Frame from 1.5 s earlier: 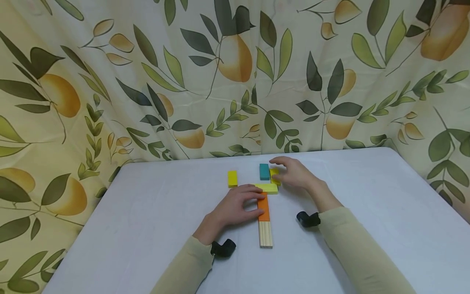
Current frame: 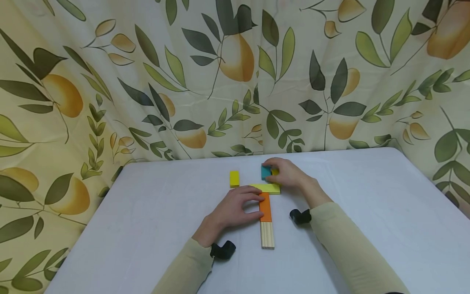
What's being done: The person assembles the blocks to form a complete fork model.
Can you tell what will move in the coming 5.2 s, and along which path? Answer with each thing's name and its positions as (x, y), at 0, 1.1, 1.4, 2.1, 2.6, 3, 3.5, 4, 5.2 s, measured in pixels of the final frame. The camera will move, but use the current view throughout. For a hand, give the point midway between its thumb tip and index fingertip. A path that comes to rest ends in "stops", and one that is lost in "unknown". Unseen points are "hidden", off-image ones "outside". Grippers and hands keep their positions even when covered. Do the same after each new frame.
left hand: (272, 206) (272, 207) (272, 206) (272, 207) (272, 207) (272, 207) (272, 207) (272, 207) (264, 194)

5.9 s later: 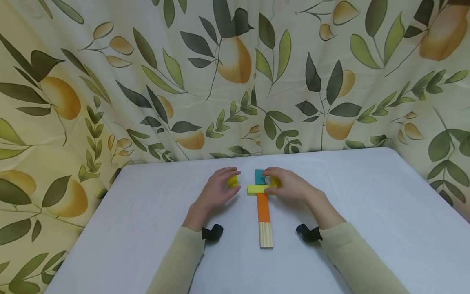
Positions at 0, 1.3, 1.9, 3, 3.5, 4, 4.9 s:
short yellow wooden block: (233, 180) (232, 179) (233, 179) (238, 179) (241, 178) stops

